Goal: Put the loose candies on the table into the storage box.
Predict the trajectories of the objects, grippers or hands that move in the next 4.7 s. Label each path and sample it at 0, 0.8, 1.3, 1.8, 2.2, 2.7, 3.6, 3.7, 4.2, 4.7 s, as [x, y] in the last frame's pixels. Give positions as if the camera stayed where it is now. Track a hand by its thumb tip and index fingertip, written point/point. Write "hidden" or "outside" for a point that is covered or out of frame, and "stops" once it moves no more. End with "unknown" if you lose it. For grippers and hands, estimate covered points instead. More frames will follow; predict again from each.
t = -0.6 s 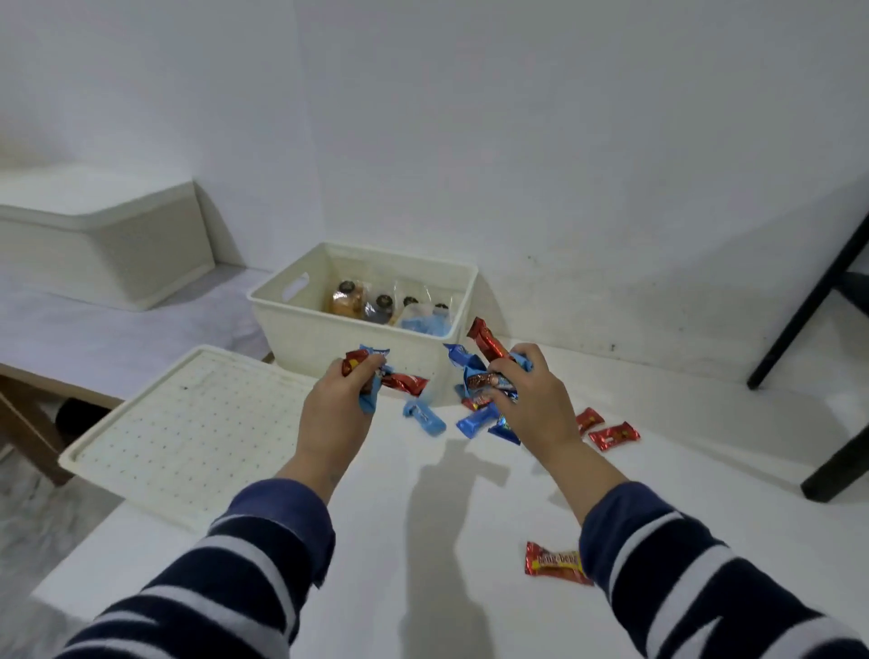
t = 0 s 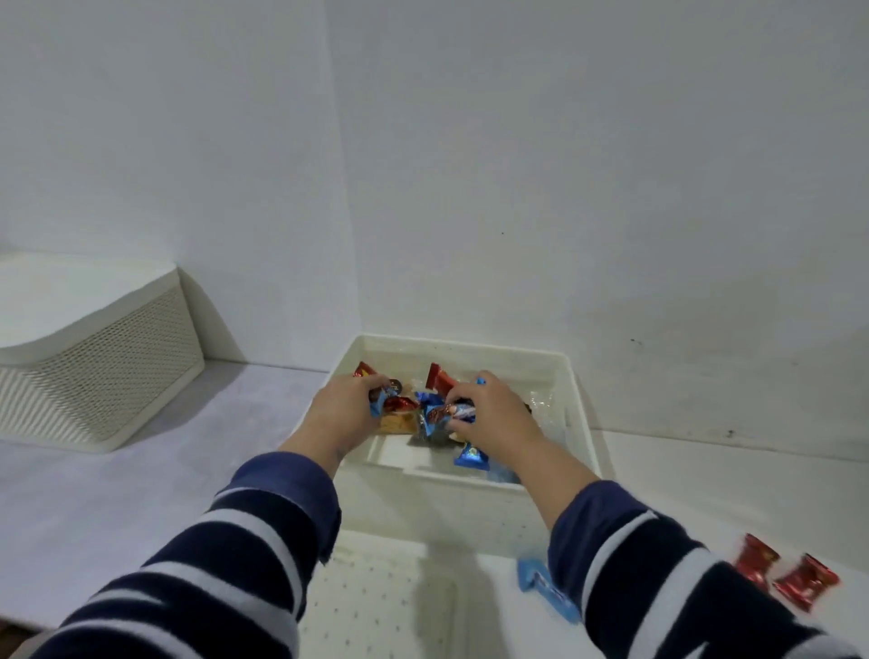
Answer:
small handful of red and blue candies: [384, 397] [401, 455] [401, 455] [401, 455] [401, 455] hidden hidden hidden hidden hidden
large handful of blue and red candies: [448, 412] [434, 454] stops
bunch of blue and red-yellow candies: [609, 557] [609, 557] [609, 557] [635, 541] [617, 561] [637, 638] [671, 582] [666, 576] [658, 602] [673, 603]
bunch of red candies: [785, 573] [785, 573] [785, 573] [785, 573] [754, 594] outside [769, 652] [769, 647] [747, 652] [787, 641]
left hand: [379, 403]/[389, 378] [434, 429]/[436, 403] [623, 435]/[624, 416] [656, 541]/[640, 509] [654, 595]/[625, 560] outside/[628, 596] [709, 640]/[689, 558] [704, 626]/[676, 559] [656, 645]/[654, 602] [669, 627]/[671, 599]
right hand: [446, 421]/[445, 399] [462, 420]/[460, 400] [674, 448]/[664, 427] [733, 557]/[726, 530] [720, 587]/[705, 561] outside/[743, 658] outside/[718, 632] outside/[721, 628] outside/[746, 645] outside/[782, 635]

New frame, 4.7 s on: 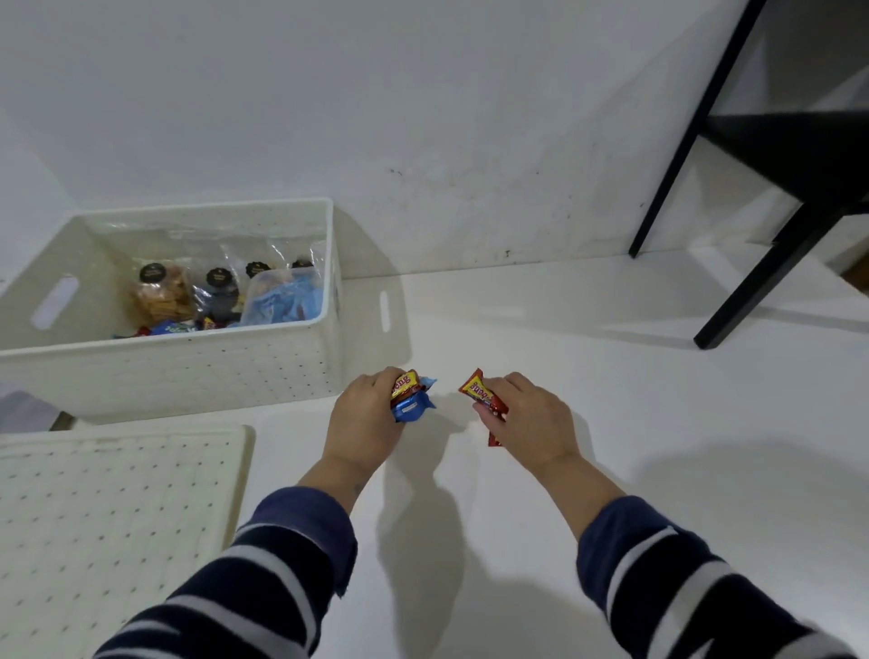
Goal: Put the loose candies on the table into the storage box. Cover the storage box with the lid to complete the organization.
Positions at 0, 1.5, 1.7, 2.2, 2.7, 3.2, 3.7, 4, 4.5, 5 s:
bunch of red candies: [483, 394] [131, 277] hidden hidden hidden hidden hidden hidden hidden hidden
red wrapped candy bar: [494, 438] [494, 438] [494, 438] [494, 438] [437, 439] [398, 288] hidden hidden hidden hidden
white perforated box lid: [109, 530] [109, 530] [109, 530] [109, 530] [109, 530] [109, 530] [109, 530] [109, 530] [109, 530] [179, 517]
left hand: [402, 411]/[402, 390] [114, 281]/[135, 283] [121, 278]/[138, 289] [237, 311]/[259, 272] [322, 329]/[335, 287] [232, 303]/[253, 282] [92, 314]/[107, 287] [62, 343]/[59, 303] outside outside
right hand: [480, 410]/[487, 392] [140, 287]/[164, 291] [169, 267]/[181, 281] [375, 361]/[378, 345] [400, 436]/[389, 411] [330, 284]/[316, 260] [133, 283]/[123, 258] [129, 331]/[123, 323] [160, 551]/[182, 503] [101, 581]/[188, 518]

